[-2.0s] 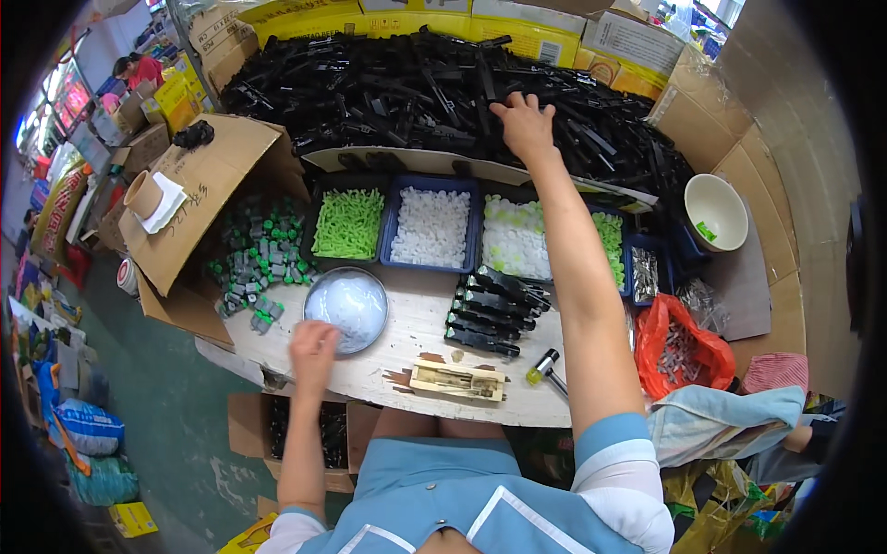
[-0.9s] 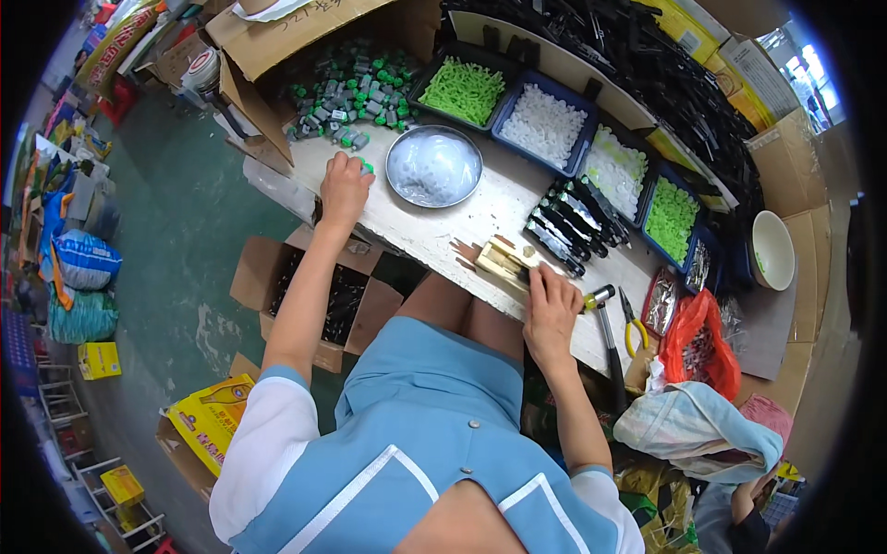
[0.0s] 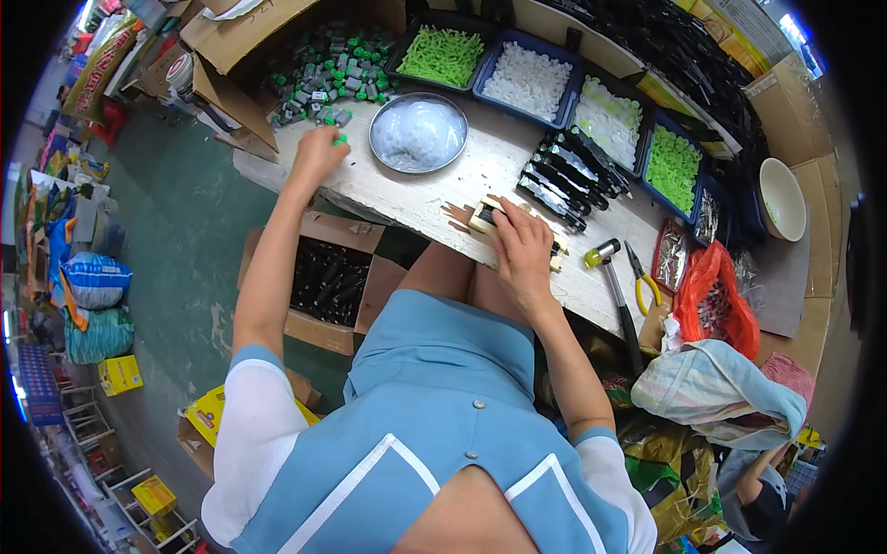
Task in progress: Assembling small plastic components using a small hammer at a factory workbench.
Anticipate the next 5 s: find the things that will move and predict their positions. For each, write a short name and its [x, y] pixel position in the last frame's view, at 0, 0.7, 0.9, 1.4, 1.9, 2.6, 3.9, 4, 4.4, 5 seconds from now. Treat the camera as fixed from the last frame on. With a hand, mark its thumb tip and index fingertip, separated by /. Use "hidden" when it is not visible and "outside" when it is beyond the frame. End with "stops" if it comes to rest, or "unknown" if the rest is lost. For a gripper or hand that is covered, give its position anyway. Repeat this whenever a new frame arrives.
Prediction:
grey block with green cap: [338, 138] [494, 209] stops
small white plastic gear: hidden hidden hidden hidden hidden [542, 156] [511, 226] [515, 224] [506, 219] hidden
thin metal pin: hidden hidden hidden hidden hidden [627, 240] [514, 228] [517, 225] hidden hidden
left hand: [342, 150]/[338, 145] [499, 210]/[496, 207] [490, 209]/[488, 204] [516, 151]/[509, 141] [530, 99]/[525, 89] [542, 154]/[540, 151] [508, 233]/[516, 221] [509, 231]/[515, 218] [499, 218]/[504, 204] [528, 191]/[523, 181]
right hand: [499, 239]/[499, 212] [516, 234]/[516, 219] [515, 233]/[516, 219] [655, 244]/[656, 236] [669, 260]/[669, 255] [632, 238]/[632, 238] [517, 233]/[522, 229] [520, 229]/[525, 227] [515, 226]/[517, 223] [655, 246]/[657, 244]

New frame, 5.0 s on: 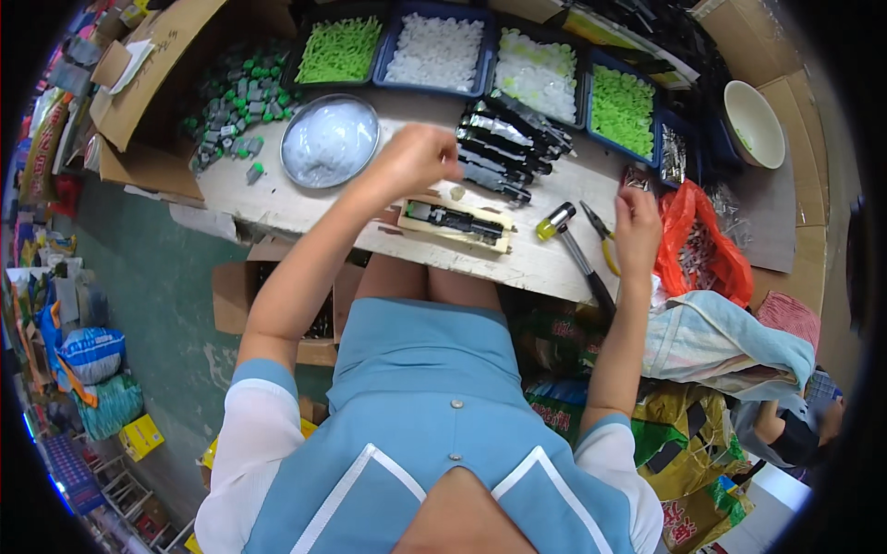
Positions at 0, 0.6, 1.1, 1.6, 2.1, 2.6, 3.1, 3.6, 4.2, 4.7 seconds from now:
white and green plastic gear: hidden hidden [531, 56] [469, 232] [457, 237] [454, 216] hidden hidden hidden hidden
thin metal pin: hidden hidden hidden [479, 218] [454, 233] hidden hidden hidden hidden hidden
left hand: [458, 172]/[451, 162] [504, 74]/[512, 76] [527, 69]/[535, 54] [466, 236]/[463, 227] [446, 237]/[448, 230] [442, 218]/[446, 205] [442, 230]/[449, 207] [491, 209]/[488, 195] [593, 118]/[593, 120] [606, 108]/[616, 106]
right hand: [617, 201]/[619, 197] [637, 213]/[636, 209] [648, 209]/[648, 207] [487, 195]/[481, 193] [455, 213]/[453, 210] [469, 225]/[471, 220] [462, 227]/[461, 220] [612, 206]/[612, 201] [634, 212]/[630, 207] [641, 210]/[640, 200]

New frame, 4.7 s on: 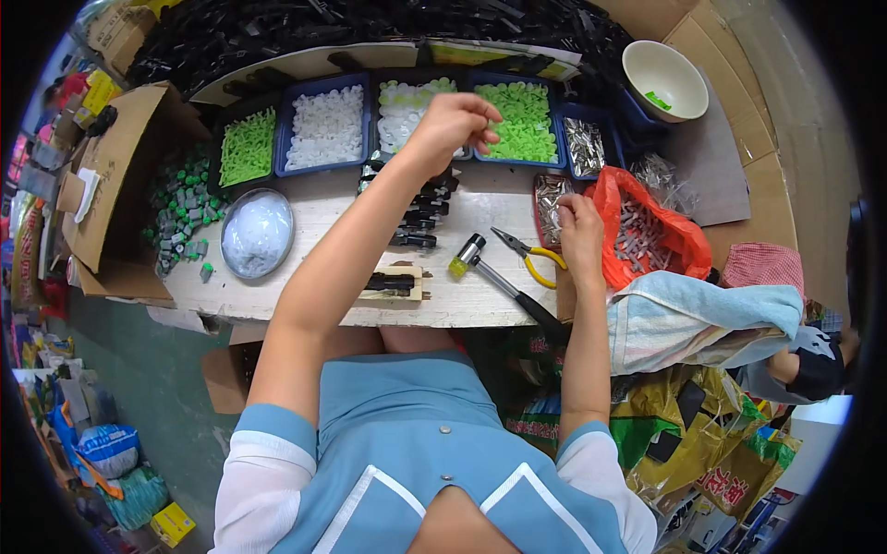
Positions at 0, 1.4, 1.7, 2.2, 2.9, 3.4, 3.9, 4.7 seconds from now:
small green plastic gear: [488, 130] [372, 285] [362, 279] [377, 270] stops
left hand: [487, 127]/[499, 120] [363, 289]/[378, 277] [350, 282]/[365, 272] [359, 275]/[364, 261] [371, 283]/[367, 277] [373, 281]/[371, 268] [381, 276]/[377, 263] [249, 145]/[255, 135]
right hand: [563, 212]/[559, 202] [376, 272]/[373, 270] [372, 283]/[365, 275] [386, 279]/[383, 271] [388, 280]/[385, 279] [498, 232]/[498, 226] [633, 241]/[641, 227] [633, 241]/[637, 238]

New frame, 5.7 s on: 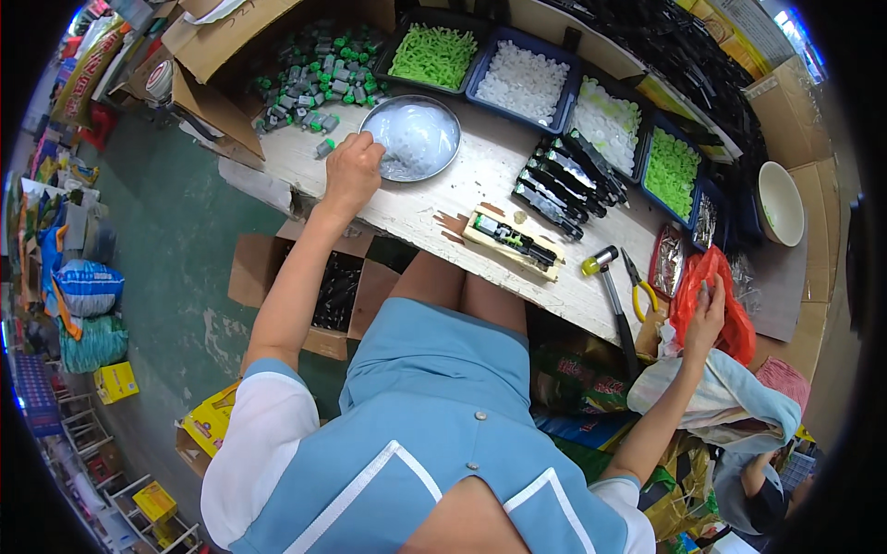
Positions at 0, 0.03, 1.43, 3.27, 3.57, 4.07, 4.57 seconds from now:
thin green plastic rod: [384, 151] [384, 152] [486, 231] [516, 243] stops
grey plastic strip: [703, 295] [701, 296] [510, 241] [537, 254] stops
left hand: [377, 156]/[381, 157] [376, 155]/[381, 156] [475, 231]/[483, 222] [510, 249]/[513, 239] stops
right hand: [709, 289]/[713, 279] [708, 290]/[713, 278] [525, 250]/[517, 230] [543, 259]/[551, 263] [542, 258]/[555, 264] stops

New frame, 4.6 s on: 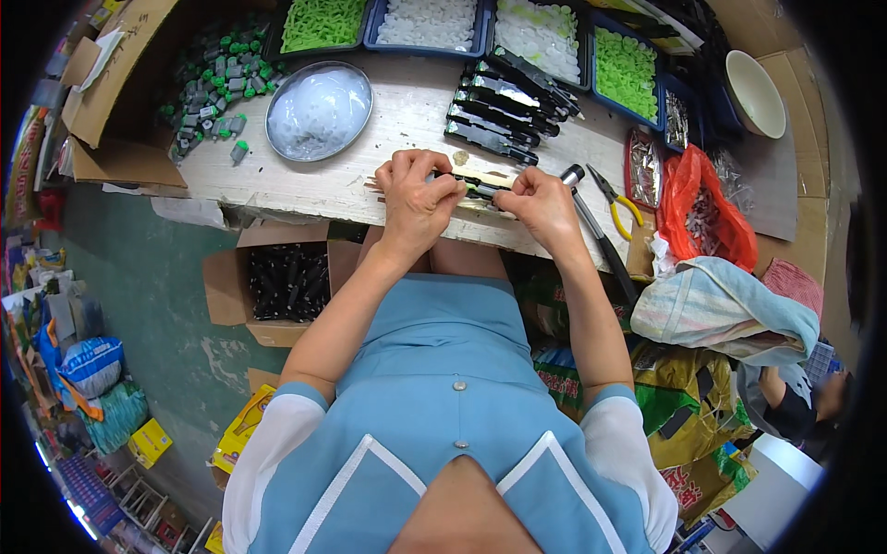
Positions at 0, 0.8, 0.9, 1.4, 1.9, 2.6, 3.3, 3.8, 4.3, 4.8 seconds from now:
black plastic shell cover: hidden hidden hidden hidden hidden [645, 21] [462, 197] [441, 181] [449, 186] [467, 191]
right hand: [501, 197]/[520, 202] [502, 197]/[520, 202] [502, 196]/[523, 200] [497, 193]/[519, 192] [678, 26]/[674, 17] [616, 14]/[614, 18] [475, 200]/[460, 171] [450, 193]/[450, 169] [480, 193]/[486, 170] [578, 214]/[586, 198]

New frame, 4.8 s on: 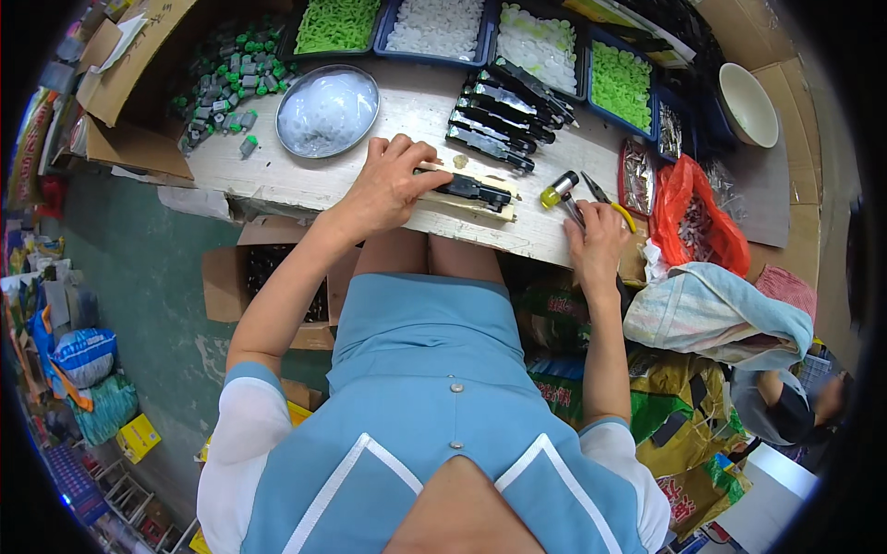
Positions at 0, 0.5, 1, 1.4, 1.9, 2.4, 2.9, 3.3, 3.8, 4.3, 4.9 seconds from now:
black plastic shell cover: [466, 187] [464, 188] [464, 188] [464, 188] [464, 188] [464, 188] [464, 188] [471, 190] [499, 152] [490, 147] [490, 147]
small yellow-faced hammer: [582, 226] [540, 233] [544, 226] [555, 218] [543, 211] [523, 189] [494, 180] [585, 236] stops
black plastic shell half: hidden hidden hidden hidden hidden hidden hidden hidden hidden outside [614, 18]
left hand: [417, 188]/[451, 177] [420, 185]/[459, 184] [425, 186]/[463, 182] [433, 192]/[456, 187] [422, 181]/[455, 153] [421, 192]/[437, 163] [459, 233]/[472, 210] [440, 195]/[466, 182] [479, 143]/[488, 139] [424, 131]/[423, 113] [264, 155]/[250, 135]
right hand: [573, 220]/[580, 205] [528, 217]/[530, 203] [516, 210]/[524, 205] [529, 202]/[541, 200] [510, 195]/[523, 200] [483, 162]/[499, 165] [458, 162]/[474, 167] [569, 207]/[572, 200] [586, 116]/[588, 108] outside [614, 49]/[616, 28]

